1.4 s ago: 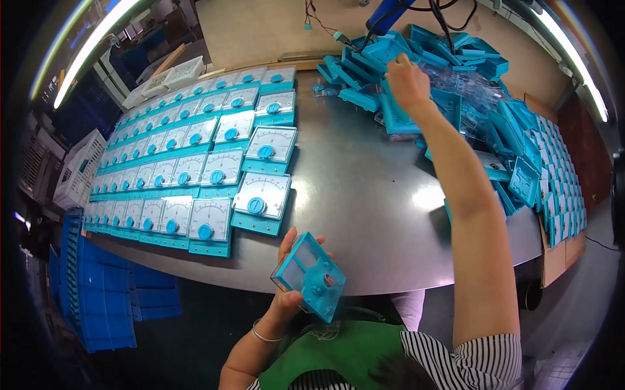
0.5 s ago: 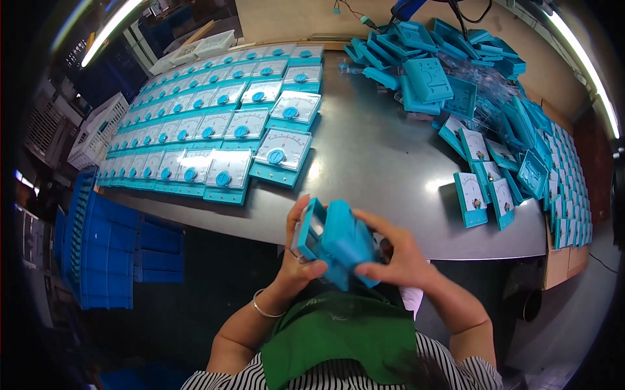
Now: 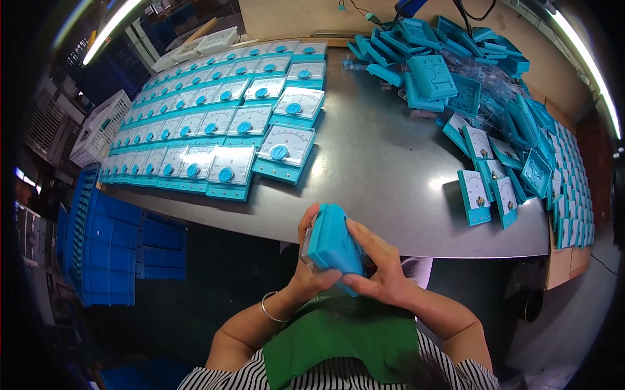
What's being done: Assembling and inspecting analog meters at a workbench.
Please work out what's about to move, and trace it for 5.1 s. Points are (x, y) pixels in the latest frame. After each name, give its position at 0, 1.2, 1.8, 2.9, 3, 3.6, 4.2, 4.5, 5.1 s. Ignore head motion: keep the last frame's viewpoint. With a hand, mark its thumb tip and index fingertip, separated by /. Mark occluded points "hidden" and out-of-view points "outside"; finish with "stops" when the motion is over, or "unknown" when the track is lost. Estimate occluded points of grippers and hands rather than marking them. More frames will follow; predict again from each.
teal analog meter: (317, 246) (276, 181) (276, 184) (275, 167) stops
teal analog meter: (475, 197) (475, 197) (475, 197) (475, 197) (475, 197) (475, 197) (475, 197) (475, 197) (445, 213)
clear cover with teal knob: hidden hidden (345, 58) (366, 105) (366, 111) (391, 153) stops
pile of teal plastic cases: (444, 68) (444, 68) (444, 68) (444, 68) (444, 68) (454, 70) (467, 86) (463, 90) (461, 84)
left hand: (341, 275)/(313, 204) (280, 221)/(282, 194) (284, 226)/(285, 200) (292, 193)/(294, 155) (297, 180)/(299, 141) (356, 45)/(346, 38) (404, 68)/(396, 63) (397, 61)/(392, 57) (428, 207)/(428, 211)
right hand: (341, 280)/(351, 222) (317, 70)/(331, 74) (329, 57)/(339, 64) (368, 124)/(370, 125) (367, 131)/(369, 132) (399, 100)/(401, 72) (452, 111)/(457, 97) (473, 163)/(479, 147) (441, 248)/(446, 235)

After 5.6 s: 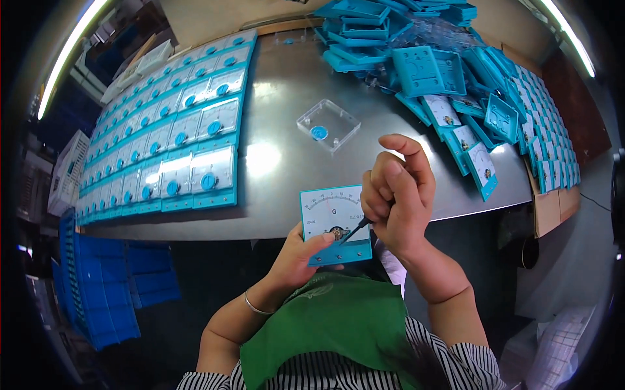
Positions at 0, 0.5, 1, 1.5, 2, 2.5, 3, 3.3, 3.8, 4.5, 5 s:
teal analog meter: (335, 225) (331, 236) (298, 227) (287, 222) (275, 219) (274, 218) (308, 227) (324, 233) (323, 236) (324, 246) (315, 228)
clear cover with teal knob: (328, 125) (328, 125) (328, 129) (338, 171) (334, 187) (336, 188) (332, 199) (323, 215) (324, 224) (324, 236) (316, 220)
small screwdriver: (359, 226) (350, 227) (394, 172) (385, 194) hidden hidden hidden hidden hidden hidden hidden
left hand: (332, 235)/(336, 218) (331, 250)/(336, 234) (302, 252)/(305, 235) (291, 242)/(296, 228) (281, 238)/(282, 223) (279, 235)/(282, 221) (270, 221)/(304, 215) (285, 223)/(321, 220) (278, 226)/(322, 222) (310, 267)/(325, 243) (308, 252)/(314, 221)
right hand: (388, 164)/(379, 140) (351, 158)/(336, 152) (329, 160)/(336, 154) (360, 203)/(357, 188) (346, 212)/(337, 173) (350, 212)/(338, 174) (348, 226)/(342, 184) (341, 240)/(328, 204) (340, 254)/(325, 218) (333, 268)/(326, 258) (342, 242)/(337, 236)

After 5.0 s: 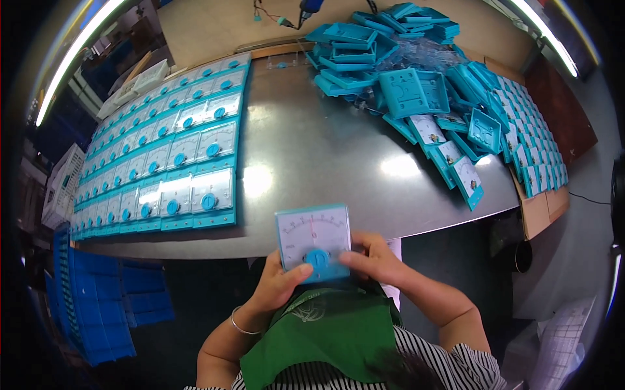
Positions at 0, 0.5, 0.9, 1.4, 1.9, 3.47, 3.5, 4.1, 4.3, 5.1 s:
teal analog meter: (314, 244) (290, 212) (277, 230) (294, 257) (276, 238) (250, 93) (255, 89) (264, 82) stops
teal analog meter: (467, 181) (467, 181) (467, 181) (467, 181) (467, 181) (467, 181) (467, 181) (467, 181) (468, 180) (338, 224)
teal plastic back case: (402, 93) (402, 93) (357, 123) (340, 196) (307, 240) hidden hidden hidden hidden hidden
clear cover with teal knob: (314, 237) (267, 209) (258, 224) (272, 248) (268, 242) (252, 86) (257, 83) (264, 76) stops
clear cover with teal knob: (282, 62) (282, 62) (282, 62) (282, 62) (282, 62) (285, 89) (288, 98) (346, 177) stops
left hand: (308, 266)/(312, 238) (296, 224)/(264, 177) (278, 246)/(256, 190) (288, 268)/(287, 212) (308, 277)/(273, 211) (245, 118)/(256, 81) (247, 113)/(258, 78) (303, 131)/(313, 98) (337, 222)/(352, 193) (333, 233)/(341, 222)
right hand: (340, 256)/(334, 251) (373, 127)/(388, 102) (375, 157)/(362, 106) (343, 215)/(349, 176) (321, 286)/(317, 221) (281, 105)/(282, 104) (280, 116)/(280, 116) (415, 200)/(419, 187) (462, 209)/(473, 196) (411, 171)/(401, 155)

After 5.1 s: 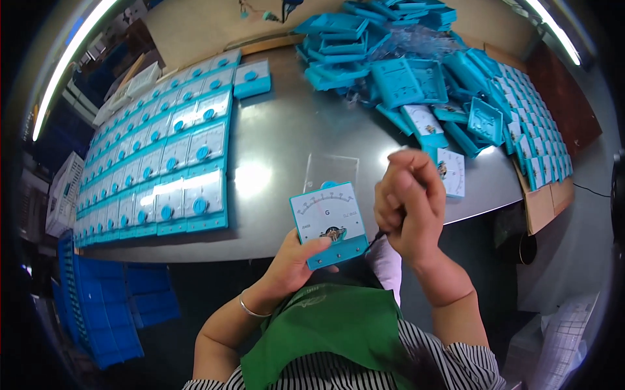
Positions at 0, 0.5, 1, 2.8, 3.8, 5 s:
teal analog meter: (329, 225) (334, 249) (336, 258) (274, 244) (315, 252) (312, 254)
clear cover with teal knob: (331, 174) (331, 174) (331, 174) (333, 200) (305, 241) (307, 248)
small screwdriver: (377, 238) (345, 247) (387, 232) hidden hidden hidden
left hand: (323, 236)/(333, 222) (330, 258)/(339, 247) (335, 272)/(338, 253) (277, 261)/(279, 247) (271, 242)/(310, 239) (305, 269)/(313, 249)
right hand: (400, 171)/(389, 155) (367, 207)/(354, 203) (369, 227)/(365, 213) (347, 223)/(339, 195) (328, 262)/(314, 233) (333, 266)/(326, 219)

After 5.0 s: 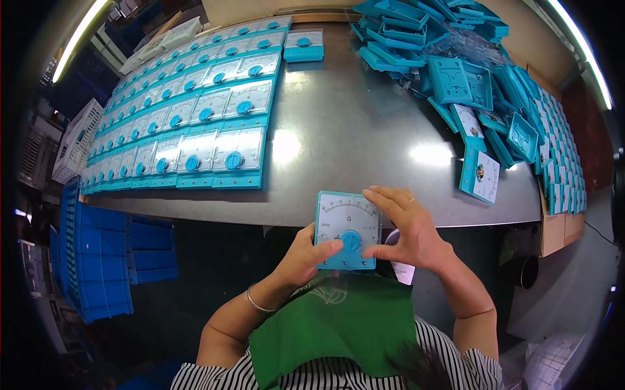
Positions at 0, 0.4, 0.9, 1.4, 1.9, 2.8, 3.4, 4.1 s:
teal analog meter: (348, 230) (354, 226) (361, 237) (361, 243) (355, 236) (365, 224) (347, 215) (317, 205)
teal plastic back case: (448, 80) (448, 80) (448, 80) (448, 80) (448, 80) (448, 80) (453, 78) (378, 171)
clear cover with teal knob: (348, 222) (355, 217) (362, 228) (362, 233) (356, 227) (366, 222) (322, 203) (295, 198)
left hand: (339, 244)/(345, 225) (338, 239)/(350, 227) (345, 250)/(353, 237) (344, 254)/(352, 239) (340, 250)/(349, 235) (342, 248)/(337, 210) (333, 235)/(319, 163) (321, 235)/(304, 162)
right hand: (368, 245)/(371, 195) (364, 248)/(360, 241) (358, 257)/(356, 248) (357, 263)/(355, 254) (356, 257)/(354, 248) (381, 245)/(379, 238) (446, 105)/(466, 87) (388, 208)/(388, 154)

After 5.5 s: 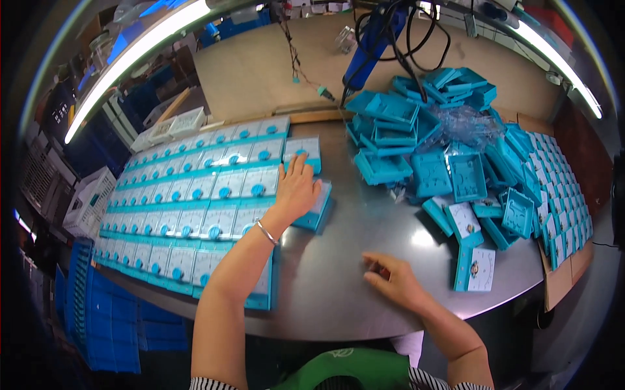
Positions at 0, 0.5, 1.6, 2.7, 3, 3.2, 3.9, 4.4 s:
teal analog meter: (311, 205) (303, 156) stops
teal analog meter: (475, 269) (475, 269) (377, 340) (369, 348) (363, 327) (358, 312) (351, 310) (353, 318)
clear cover with teal knob: (315, 197) (305, 149) stops
clear cover with teal knob: hidden hidden hidden hidden (415, 206) (415, 206) (398, 190) (383, 227)
small screwdriver: hidden hidden (423, 309) (385, 350) (399, 330) hidden hidden hidden
left hand: (320, 187)/(313, 165) (303, 137)/(302, 127) (311, 337)/(339, 318) (362, 356)/(368, 342) (359, 339)/(360, 330) (353, 326)/(355, 313) (349, 329)/(352, 312) (351, 336)/(355, 323)
right hand: (368, 278)/(367, 257) (364, 289)/(361, 269) (401, 324)/(393, 282) (402, 305)/(394, 293) (415, 278)/(405, 263) (455, 205)/(454, 200) (405, 192)/(406, 190) (393, 249)/(394, 245)

